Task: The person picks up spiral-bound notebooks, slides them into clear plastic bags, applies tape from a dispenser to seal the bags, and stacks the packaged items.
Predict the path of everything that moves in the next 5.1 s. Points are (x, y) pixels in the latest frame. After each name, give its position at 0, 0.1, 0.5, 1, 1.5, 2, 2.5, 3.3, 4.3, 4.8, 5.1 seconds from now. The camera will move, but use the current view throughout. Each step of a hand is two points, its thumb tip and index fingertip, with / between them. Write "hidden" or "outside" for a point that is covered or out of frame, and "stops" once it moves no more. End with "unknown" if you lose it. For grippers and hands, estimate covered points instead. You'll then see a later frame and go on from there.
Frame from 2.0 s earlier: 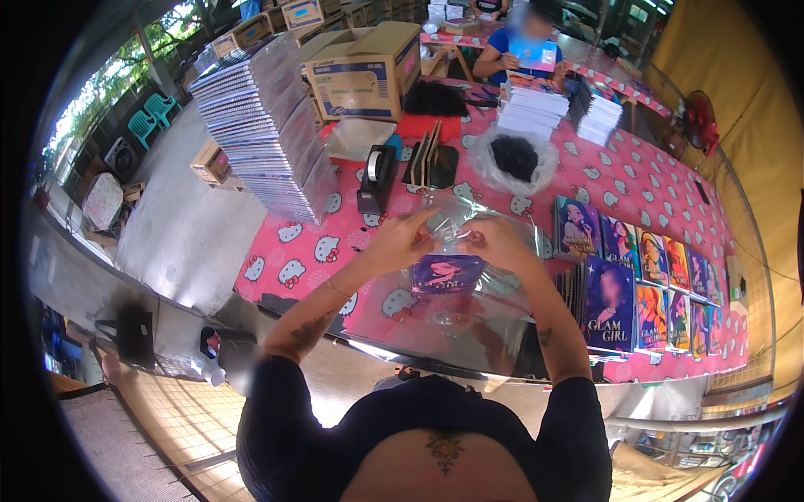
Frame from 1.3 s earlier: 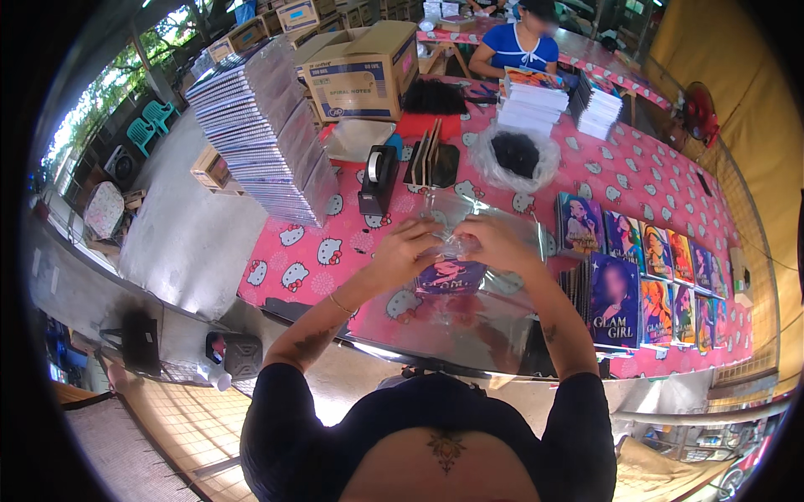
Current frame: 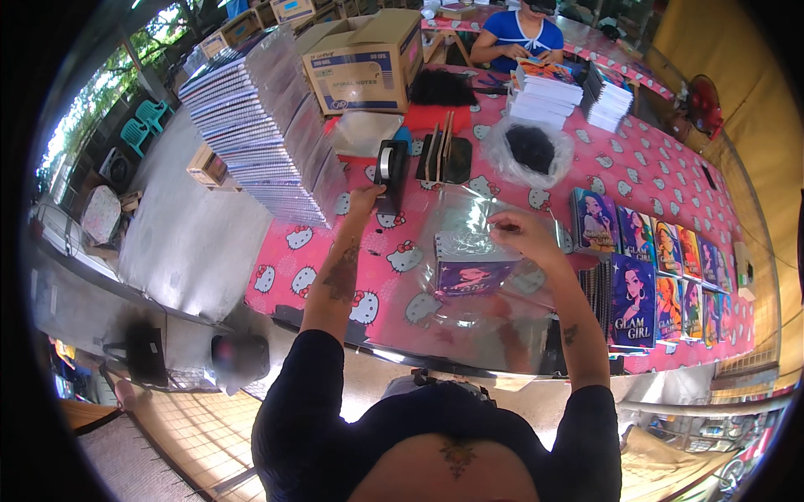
plastic-wrapped bundle of purple spiral notebooks: (476, 264) (473, 264) (477, 263) (467, 263) (487, 258) (477, 281) (467, 281) (463, 275) (461, 281) (474, 279) (475, 283)
left hand: (381, 185)/(379, 188) (381, 191)/(379, 193) (418, 200)/(413, 198) (457, 236)/(463, 226) (489, 256)/(480, 219) (451, 254)/(447, 226) (371, 187)/(371, 189) (371, 199)/(368, 202) (440, 237)/(452, 226) (487, 246)/(489, 242) (496, 248)/(495, 217)
right hand: (490, 235)/(488, 224) (490, 235)/(489, 224) (497, 238)/(494, 226) (485, 234)/(486, 210) (458, 323)/(425, 316) (503, 273)/(502, 245) (451, 278)/(455, 254) (453, 278)/(458, 256) (449, 275)/(456, 242) (494, 299)/(485, 267) (495, 273)/(494, 247)

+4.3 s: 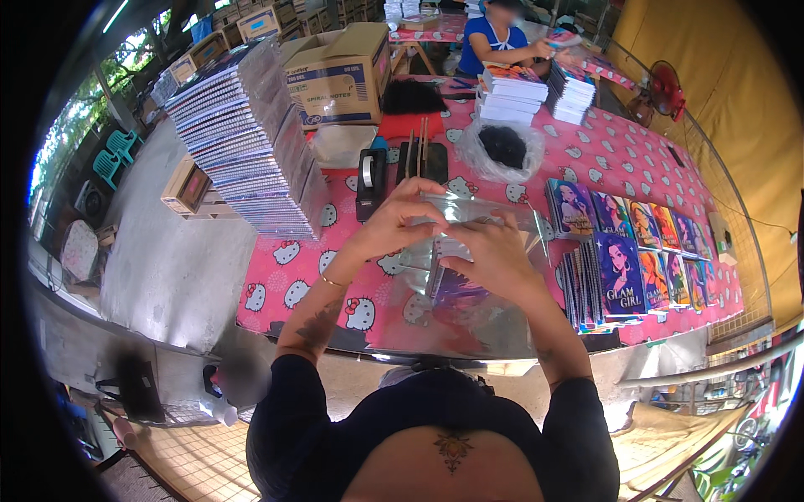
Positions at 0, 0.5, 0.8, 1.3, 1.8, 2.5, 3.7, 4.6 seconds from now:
plastic-wrapped bundle of purple spiral notebooks: (462, 269) (469, 268) (469, 272) (471, 270) (472, 277) (466, 267) (475, 267) (240, 19)
left hand: (437, 229)/(447, 217) (480, 236)/(481, 231) (488, 236)/(484, 208) (461, 231)/(465, 214) (456, 263)/(464, 240) (459, 243)/(452, 227) (474, 234)/(465, 227) (195, 32)/(158, 64)
right hand: (450, 264)/(453, 232) (491, 287)/(479, 257) (490, 261)/(485, 237) (473, 220)/(471, 208) (493, 275)/(484, 241) (483, 243)/(479, 224) (490, 240)/(487, 222) (519, 240)/(514, 202)

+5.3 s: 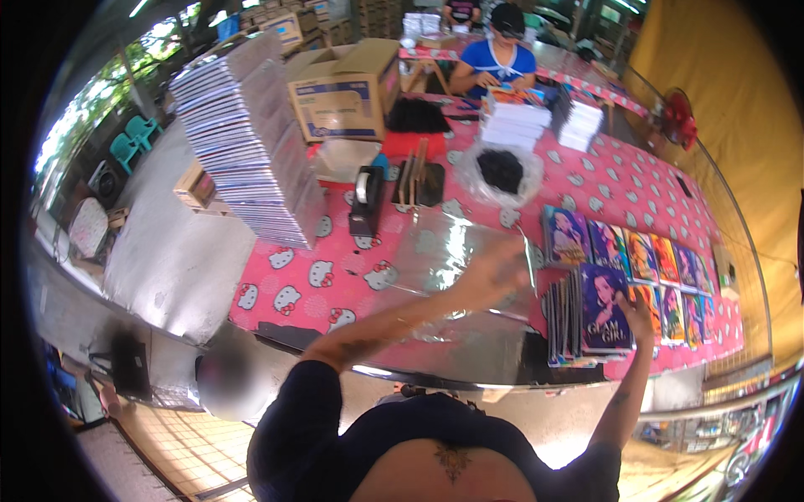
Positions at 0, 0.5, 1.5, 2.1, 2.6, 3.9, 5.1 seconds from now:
bundle of purple and blue spiral notebooks: (604, 309) (602, 309) (528, 307) (453, 317) (469, 316) (455, 299) (455, 299)
clear plastic wrapping sheet: (455, 276) (455, 276) (455, 276) (455, 276) (455, 276) (452, 312) (450, 308)
left hand: (509, 251)/(506, 219) (579, 318)/(567, 314) (500, 335)/(502, 292) (436, 335)/(424, 292) (468, 342)/(467, 287) (408, 339)/(395, 329) (394, 277)/(394, 278)
right hand: (616, 299)/(630, 289) (621, 295)/(622, 303) (609, 323)/(569, 291) (460, 335)/(488, 298) (462, 340)/(488, 305) (479, 367)/(481, 362) (519, 321)/(527, 305)

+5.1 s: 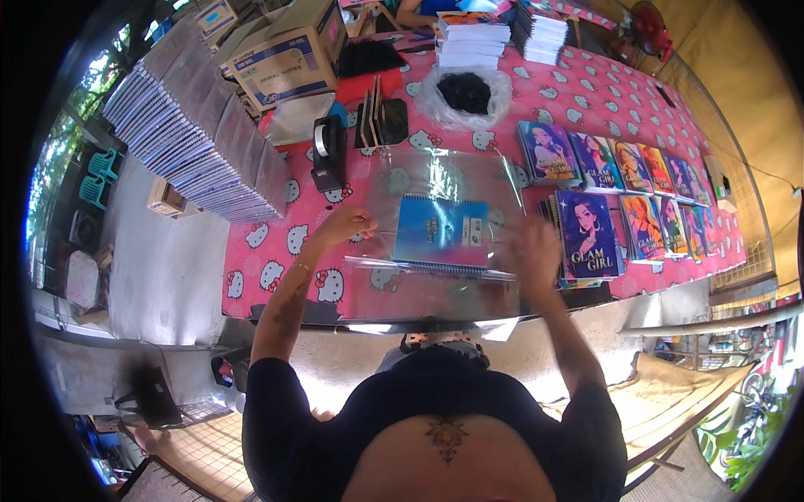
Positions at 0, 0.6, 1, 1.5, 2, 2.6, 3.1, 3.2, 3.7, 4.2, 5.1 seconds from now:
bundle of purple and blue spiral notebooks: (441, 233) (440, 235) (445, 236) (446, 233) (442, 231) (441, 228) (443, 232) (445, 231) (447, 231) (438, 237) (430, 215)
clear plastic wrapping sheet: (437, 245) (441, 203) (443, 196) (437, 239) (441, 247) (434, 243) (412, 233) (415, 229) (441, 230) (450, 245) (377, 204)
left hand: (373, 224)/(373, 224) (439, 173)/(438, 170) (451, 167)/(455, 154) (446, 216)/(447, 209) (447, 250)/(451, 236) (447, 257)/(448, 240) (322, 165)/(322, 171) (323, 168)/(325, 173) (434, 230)/(429, 234) (442, 259)/(426, 250) (322, 164)/(322, 162)
right hand: (513, 247)/(520, 230) (427, 289)/(427, 259) (434, 286)/(431, 259) (428, 283)/(427, 255) (429, 281)/(431, 254) (455, 269)/(455, 243) (459, 285)/(459, 253) (461, 284)/(463, 253) (455, 272)/(459, 257) (452, 260)/(455, 241) (444, 206)/(439, 183)

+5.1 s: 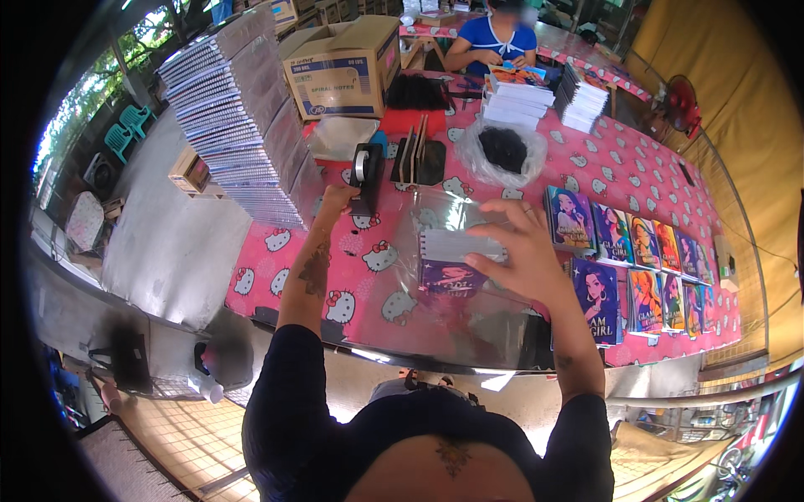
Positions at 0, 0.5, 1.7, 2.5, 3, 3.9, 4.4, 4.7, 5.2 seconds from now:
left hand: (356, 187)/(355, 185) (383, 207)/(391, 195) (465, 244)/(478, 232) (456, 235)/(457, 202) (446, 262)/(449, 217) (433, 199)/(428, 198) (356, 202)/(358, 201) (414, 199)/(409, 194) (446, 220)/(440, 211)
right hand: (475, 257)/(475, 235) (423, 247)/(432, 217) (472, 284)/(461, 259) (473, 222)/(464, 206) (481, 268)/(474, 235) (476, 235)/(476, 225) (479, 236)/(478, 227) (476, 236)/(475, 225) (452, 262)/(449, 239)

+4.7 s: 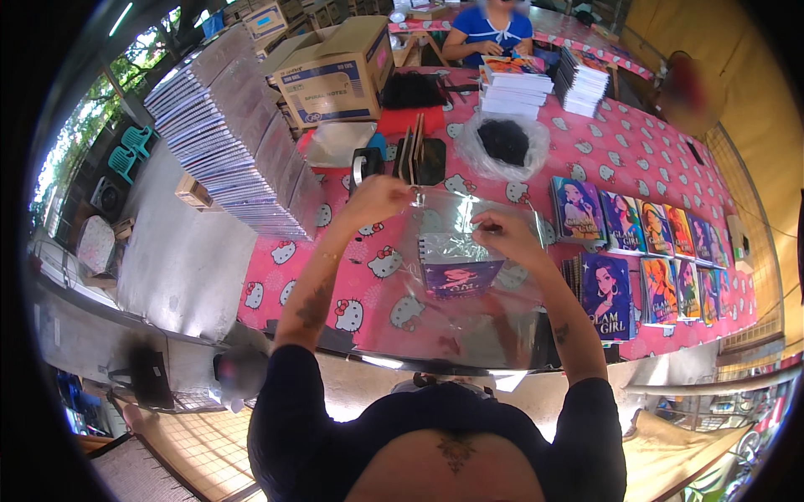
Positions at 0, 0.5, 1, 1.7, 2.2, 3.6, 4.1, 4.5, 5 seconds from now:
bundle of purple and blue spiral notebooks: (460, 265) (451, 267) (474, 248) (442, 272) (434, 275) (451, 270) stops
clear plastic wrapping sheet: (460, 256) (451, 258) (478, 250) (440, 259) (430, 266) (452, 260) (454, 254) (454, 255) (456, 263)
left hand: (409, 204)/(404, 199) (444, 222)/(439, 213) (455, 270)/(438, 226) (345, 196)/(338, 194) (339, 212)/(337, 209) (459, 243)/(475, 229) (439, 209)/(441, 189) (434, 244)/(442, 227) (445, 255)/(448, 230)
right hand: (475, 238)/(474, 225) (451, 267)/(446, 245) (476, 272)/(445, 259) (457, 258)/(461, 218) (422, 265)/(426, 243) (470, 290)/(460, 259) (456, 217)/(456, 199) (475, 257)/(462, 219) (472, 261)/(475, 247)

